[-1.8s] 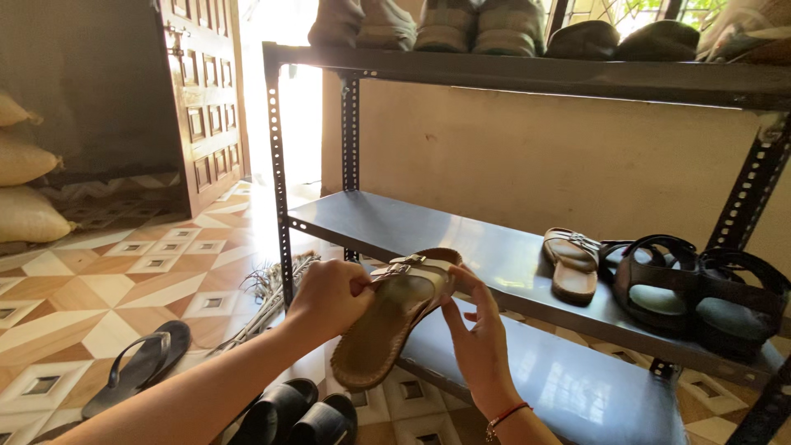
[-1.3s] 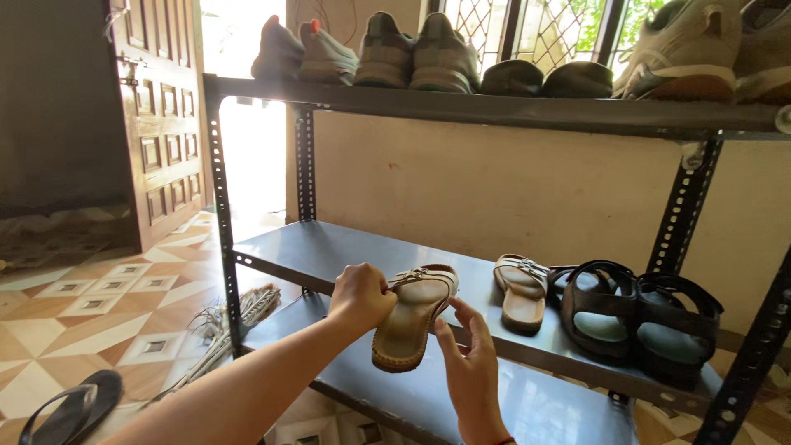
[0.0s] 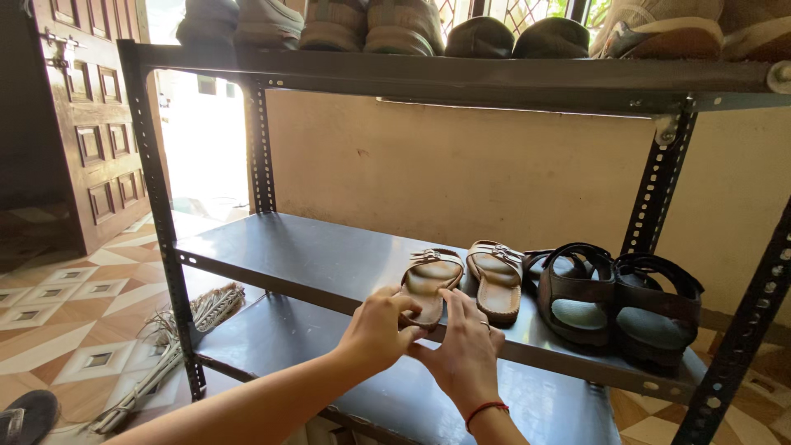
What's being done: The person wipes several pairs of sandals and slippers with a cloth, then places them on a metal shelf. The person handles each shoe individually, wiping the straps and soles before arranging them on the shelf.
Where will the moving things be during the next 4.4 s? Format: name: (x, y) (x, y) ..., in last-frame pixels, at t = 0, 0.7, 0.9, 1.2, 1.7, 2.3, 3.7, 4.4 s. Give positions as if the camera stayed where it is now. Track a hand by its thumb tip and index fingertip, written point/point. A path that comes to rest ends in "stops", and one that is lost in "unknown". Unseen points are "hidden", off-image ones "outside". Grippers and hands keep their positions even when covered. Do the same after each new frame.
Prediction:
tan sandal with white buckled straps: (428, 284) (432, 267) (433, 264) stops
left hand: (419, 332)/(416, 316) (426, 306)/(426, 291) (421, 300)/(427, 290) (423, 302)/(428, 288) (420, 314)/(409, 250) (295, 406)/(316, 336) outside outside
right hand: (405, 346)/(445, 290) (446, 374)/(487, 301) (446, 371)/(486, 299) (448, 372)/(487, 301) (427, 375)/(488, 308) outside/(389, 362) outside outside

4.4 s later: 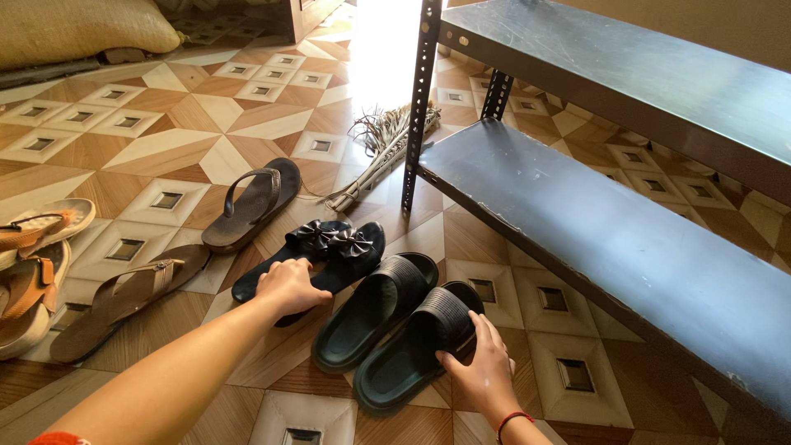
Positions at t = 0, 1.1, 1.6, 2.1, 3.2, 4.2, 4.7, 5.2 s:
black sandal with bow: (329, 274) (347, 268) (415, 248) (595, 188) outside outside outside outside
left hand: (330, 300)/(307, 267) (342, 309)/(318, 273) (407, 307)/(372, 256) (602, 256)/(519, 198) outside/(770, 139) outside/(787, 107) outside/(779, 130) outside/(781, 118)
right hand: (440, 354)/(474, 313) (440, 333)/(484, 290) (467, 316)/(529, 253) (616, 263)/(653, 212) outside outside outside outside

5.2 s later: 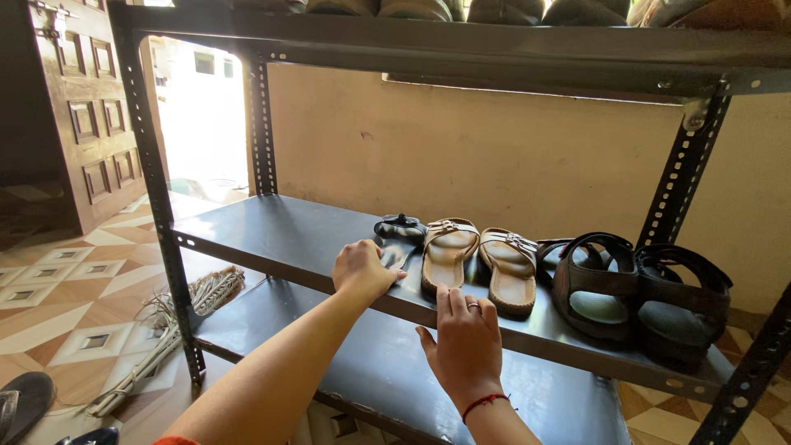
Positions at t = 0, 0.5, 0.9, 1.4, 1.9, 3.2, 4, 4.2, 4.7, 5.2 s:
black sandal with bow: (94, 439) (94, 439) (94, 439) (94, 439) hidden outside outside outside outside (107, 425)
left hand: (404, 276)/(378, 257) (403, 278)/(366, 240) (397, 283)/(355, 237) (384, 298)/(359, 264) (338, 315)/(320, 268) outside/(59, 416) outside outside outside outside
right hand: (420, 329)/(441, 284) (419, 328)/(444, 286) (421, 334)/(444, 274) (416, 350)/(447, 280) (418, 371)/(445, 302) outside/(218, 404) outside/(152, 444) outside outside outside/(191, 419)

